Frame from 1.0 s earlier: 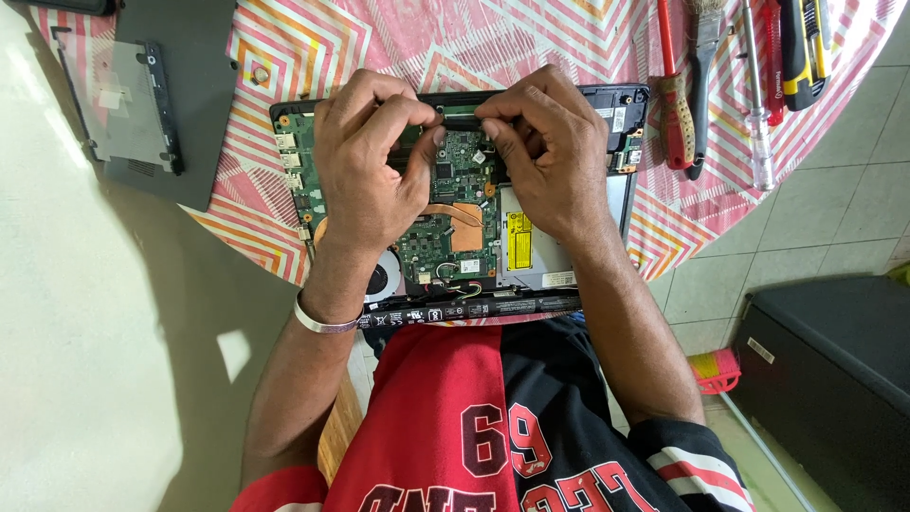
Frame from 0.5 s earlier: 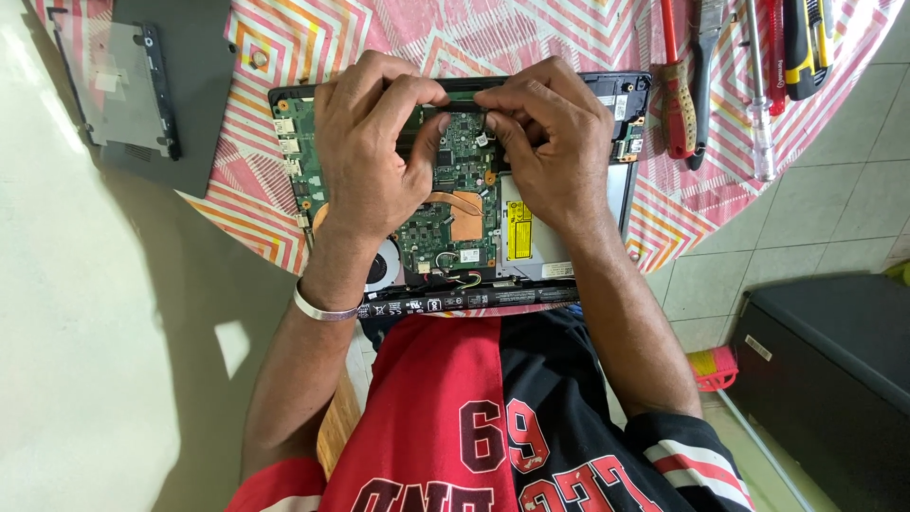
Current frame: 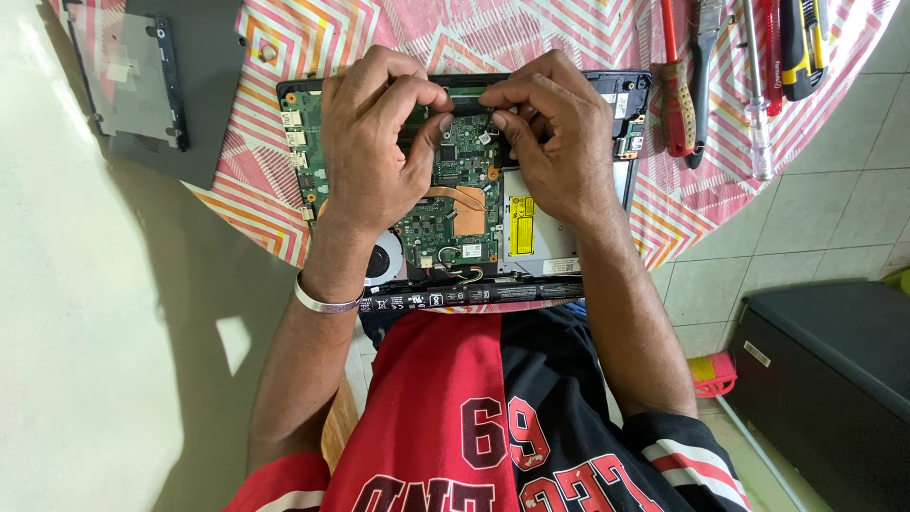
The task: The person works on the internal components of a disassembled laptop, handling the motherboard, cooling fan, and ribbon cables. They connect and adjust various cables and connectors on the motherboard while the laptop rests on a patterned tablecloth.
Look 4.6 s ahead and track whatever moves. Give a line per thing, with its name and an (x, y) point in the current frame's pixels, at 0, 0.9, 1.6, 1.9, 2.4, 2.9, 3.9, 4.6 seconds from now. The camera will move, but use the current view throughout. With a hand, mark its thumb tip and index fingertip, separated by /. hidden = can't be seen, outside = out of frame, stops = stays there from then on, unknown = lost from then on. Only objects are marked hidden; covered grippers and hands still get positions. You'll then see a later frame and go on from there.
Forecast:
black flat ribbon cable: (469, 107) (466, 118) (467, 109) (469, 108) (457, 109) (452, 113) (464, 107) (469, 118)
left hand: (451, 105)/(442, 105) (439, 114)/(434, 113) (441, 116)/(440, 99) (441, 111)/(437, 110) (384, 95)/(410, 93) (383, 92)/(412, 95) (457, 107)/(431, 107) (455, 123)/(434, 116)
right hand: (491, 106)/(485, 96) (492, 112)/(480, 109) (511, 105)/(490, 85) (500, 111)/(487, 110) (481, 106)/(480, 102) (463, 121)/(471, 102) (481, 111)/(485, 106) (490, 112)/(491, 111)

